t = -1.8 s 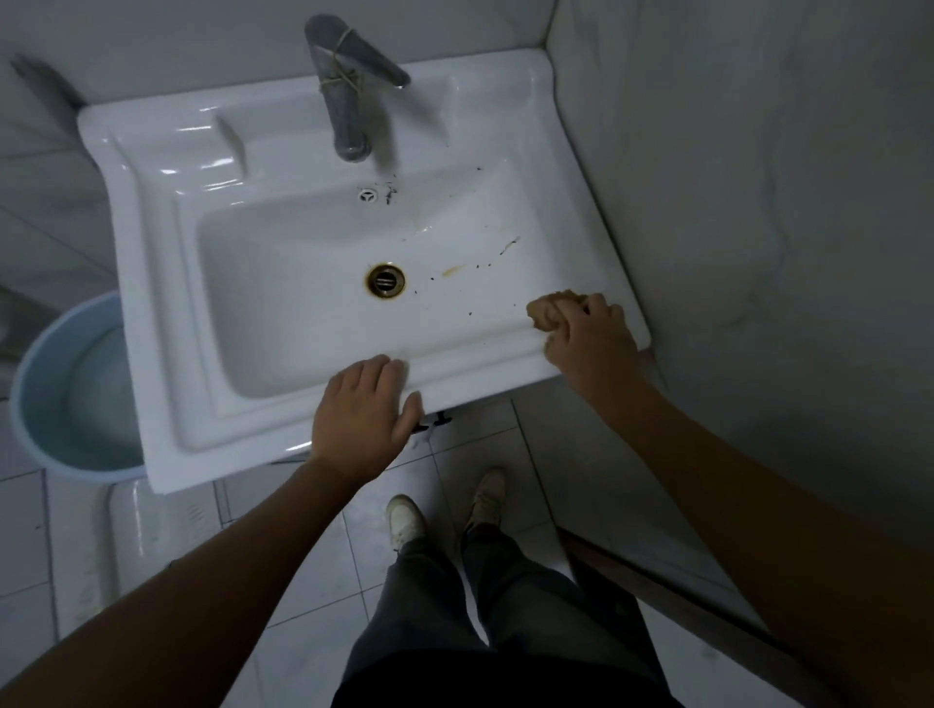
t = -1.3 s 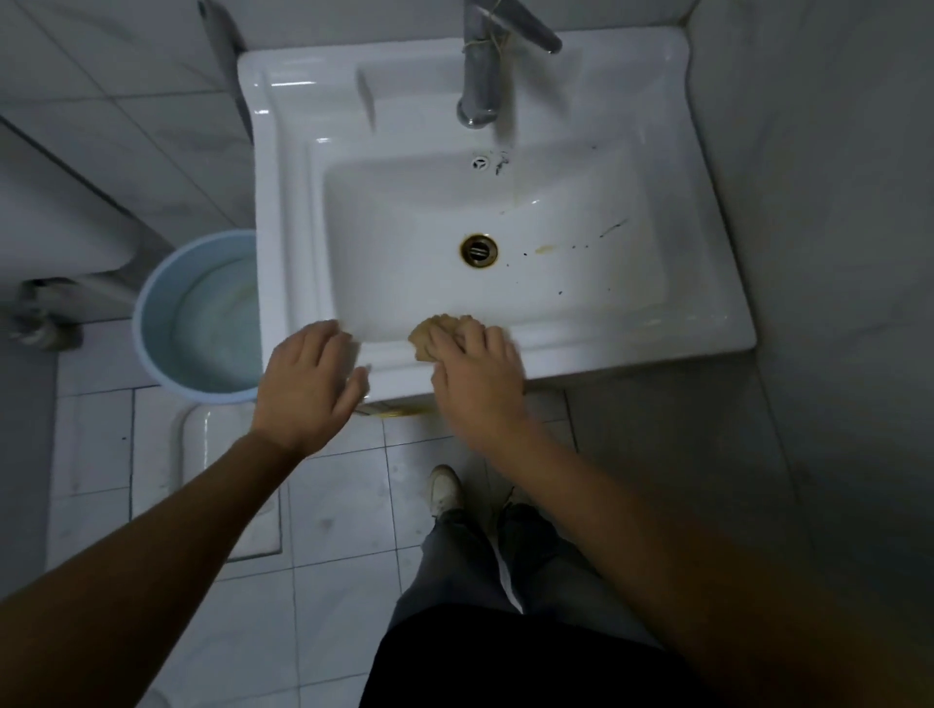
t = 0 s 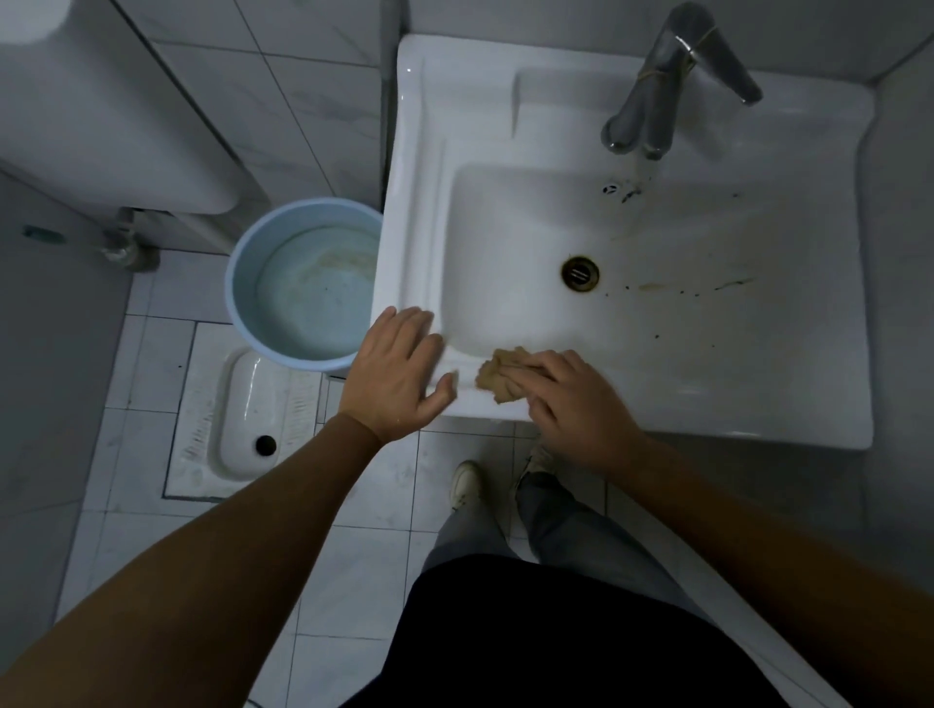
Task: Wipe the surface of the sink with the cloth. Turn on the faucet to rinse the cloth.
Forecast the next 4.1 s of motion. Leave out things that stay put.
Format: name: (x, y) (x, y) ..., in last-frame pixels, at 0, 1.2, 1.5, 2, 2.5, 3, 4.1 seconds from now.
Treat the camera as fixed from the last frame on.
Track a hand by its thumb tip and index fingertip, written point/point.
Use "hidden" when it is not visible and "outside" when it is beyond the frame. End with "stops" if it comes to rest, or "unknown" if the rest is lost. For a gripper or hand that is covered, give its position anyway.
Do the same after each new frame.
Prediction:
brown cloth: (504, 374) (606, 361) (646, 355) (532, 319) (636, 329) (689, 310) (750, 233)
left hand: (447, 373)/(431, 346) (505, 385)/(477, 364) (503, 383)/(475, 364) (504, 382)/(481, 360) (505, 381)/(483, 364) (532, 331)/(509, 311) (751, 99)/(711, 51)
right hand: (538, 400)/(509, 368) (627, 373)/(615, 352) (654, 374)/(648, 343) (537, 328)/(543, 313) (644, 318)/(647, 304) (699, 300)/(692, 285) (759, 217)/(765, 199)

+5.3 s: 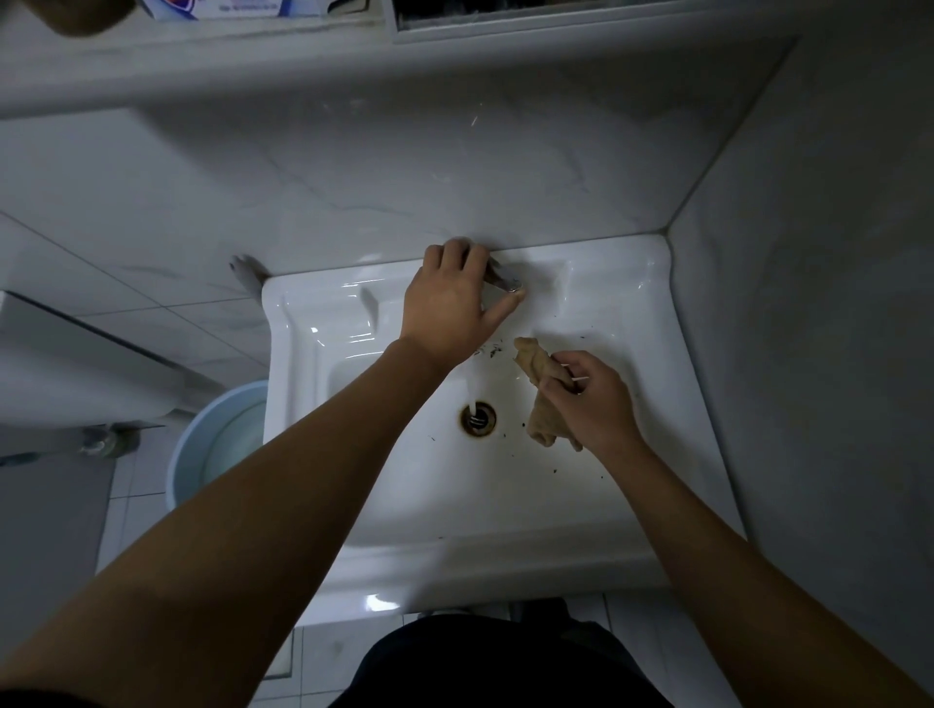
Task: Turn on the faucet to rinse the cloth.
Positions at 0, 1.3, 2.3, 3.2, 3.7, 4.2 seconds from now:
brown cloth: (543, 391) (456, 397) (458, 391) (466, 392) stops
left hand: (515, 290)/(480, 265) (439, 378)/(436, 378) (448, 366)/(455, 369) (444, 382)/(454, 402) (439, 375)/(442, 394) (456, 391)/(450, 360)
right hand: (547, 376)/(550, 356) (467, 370)/(466, 377) (457, 372)/(450, 381) (486, 345)/(482, 355) (485, 365)/(484, 371) (467, 378)/(462, 371)

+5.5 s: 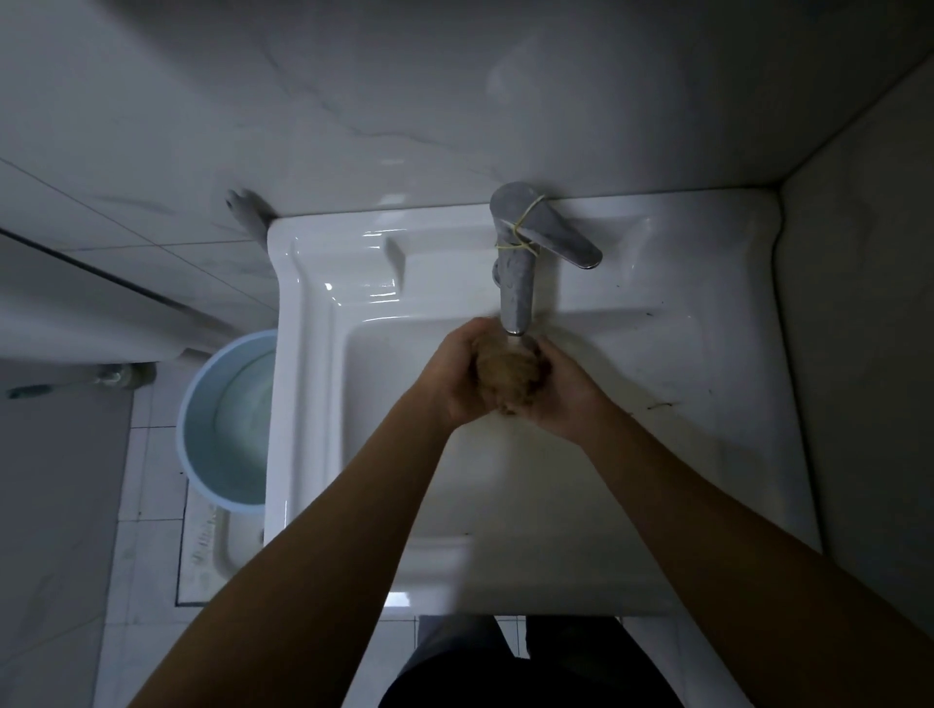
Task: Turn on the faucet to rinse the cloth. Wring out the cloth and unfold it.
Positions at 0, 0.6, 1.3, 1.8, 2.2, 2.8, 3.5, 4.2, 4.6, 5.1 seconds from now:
brown cloth: (508, 372) (500, 373) (508, 369) (517, 378) (509, 392) (502, 376) (516, 377) (484, 409) (479, 479) (451, 479)
left hand: (505, 331)/(523, 345) (493, 355)/(508, 355) (466, 367)/(479, 371) (505, 337)/(515, 357) (490, 333)/(511, 352) (493, 346)/(507, 360) (502, 351)/(499, 348) (459, 381)/(459, 374) (475, 444)/(467, 441) (442, 440)/(447, 411)
right hand: (530, 339)/(505, 355) (515, 376)/(494, 380) (536, 366)/(531, 349) (518, 340)/(496, 352) (511, 336)/(500, 354) (514, 341)/(499, 345) (542, 339)/(532, 329) (594, 264)/(569, 323) (486, 472)/(465, 475) (422, 518)/(430, 433)

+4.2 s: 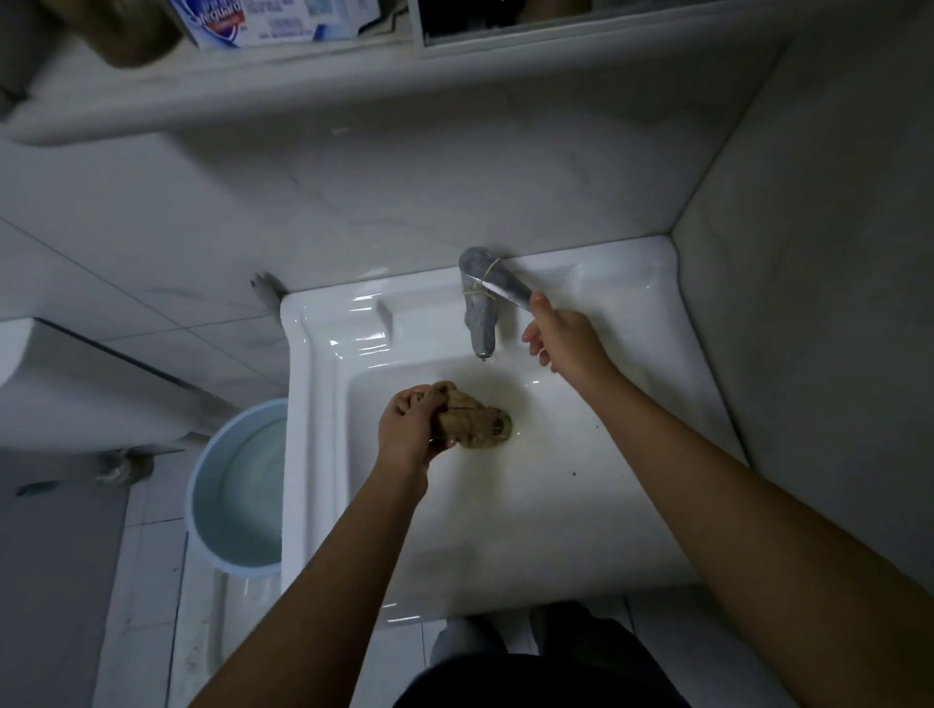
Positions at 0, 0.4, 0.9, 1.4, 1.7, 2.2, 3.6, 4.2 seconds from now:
brown cloth: (467, 419) (469, 476) (445, 474) (453, 478) (486, 450) (462, 448) (479, 430) (481, 436)
left hand: (444, 396)/(444, 394) (462, 444)/(455, 442) (434, 440)/(437, 418) (437, 468)/(438, 452) (425, 475)/(444, 417) (455, 455)/(456, 433) (468, 454)/(459, 462) (459, 443)/(465, 456)
right hand: (534, 293)/(524, 340) (474, 469)/(457, 479) (423, 508)/(424, 439) (447, 513)/(441, 442) (469, 449)/(474, 461) (466, 486)/(488, 484) (492, 431)/(497, 427) (486, 474)/(494, 431)

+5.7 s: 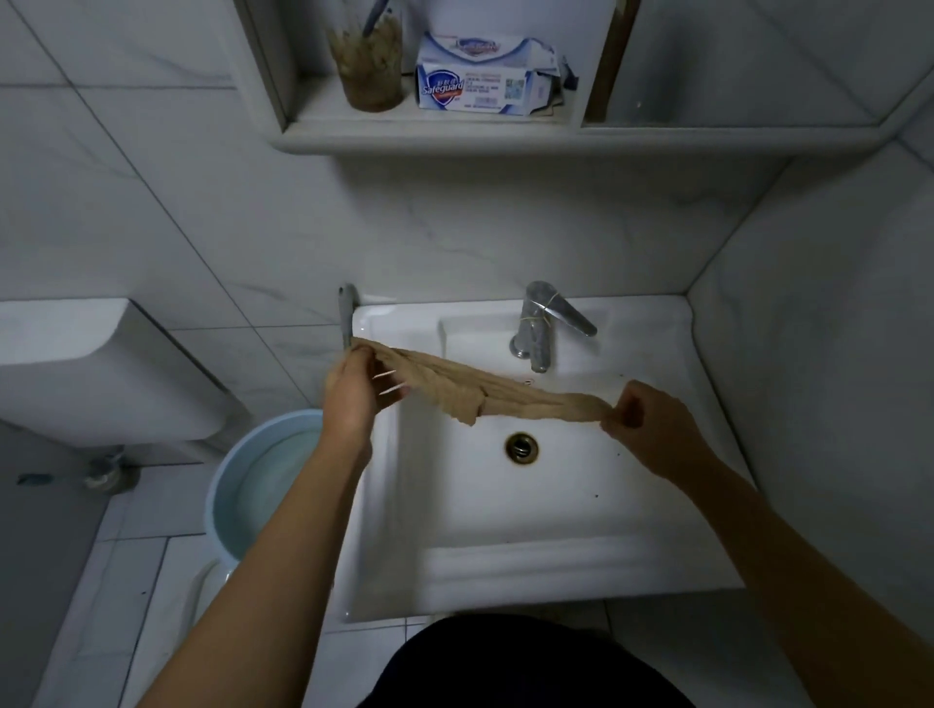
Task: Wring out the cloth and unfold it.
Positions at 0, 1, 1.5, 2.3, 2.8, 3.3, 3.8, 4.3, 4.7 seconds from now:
brown cloth: (474, 391) (482, 404) (477, 436) (459, 427) (516, 443) (547, 416) (518, 417) (509, 390) (524, 424)
left hand: (370, 355)/(392, 356) (450, 351)/(465, 363) (441, 352)/(455, 366) (378, 369)/(377, 365) (400, 363)/(399, 373) (544, 388)/(534, 376) (488, 361)/(517, 364) (474, 372)/(476, 371) (472, 400)/(467, 405)
right hand: (601, 422)/(623, 422) (505, 411)/(532, 409) (534, 441)/(559, 437) (549, 434)/(577, 433) (592, 387)/(589, 391) (553, 377)/(538, 377) (531, 401)/(516, 383) (568, 355)/(572, 352) (566, 395)/(571, 393)

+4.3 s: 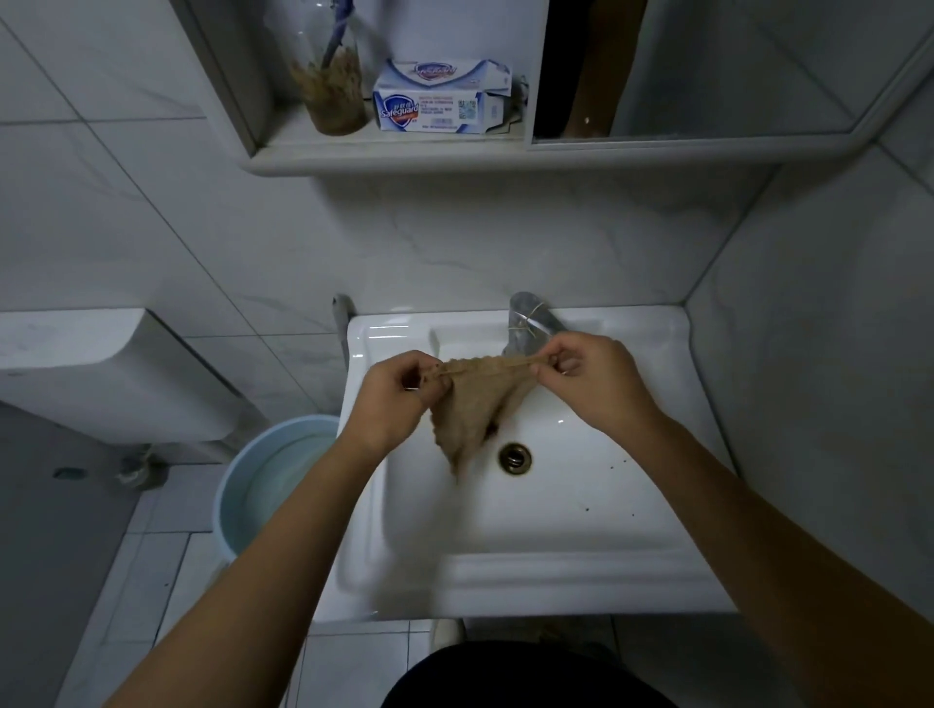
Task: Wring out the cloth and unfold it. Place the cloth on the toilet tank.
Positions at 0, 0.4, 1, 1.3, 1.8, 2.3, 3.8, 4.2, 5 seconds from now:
brown cloth: (474, 400) (494, 435) (503, 495) (506, 498) (508, 494) (512, 467) (472, 477) (355, 672) outside
left hand: (442, 382)/(442, 381) (445, 410)/(436, 414) (454, 522)/(455, 521) (461, 478)/(461, 479) (473, 488)/(460, 495) (484, 472)/(490, 459) (363, 503)/(378, 508) outside outside
right hand: (534, 366)/(538, 363) (537, 406)/(542, 404) (548, 519)/(551, 517) (546, 483)/(546, 484) (517, 487)/(540, 495) (531, 465)/(535, 450) (474, 472)/(474, 474) (360, 668)/(358, 661) outside

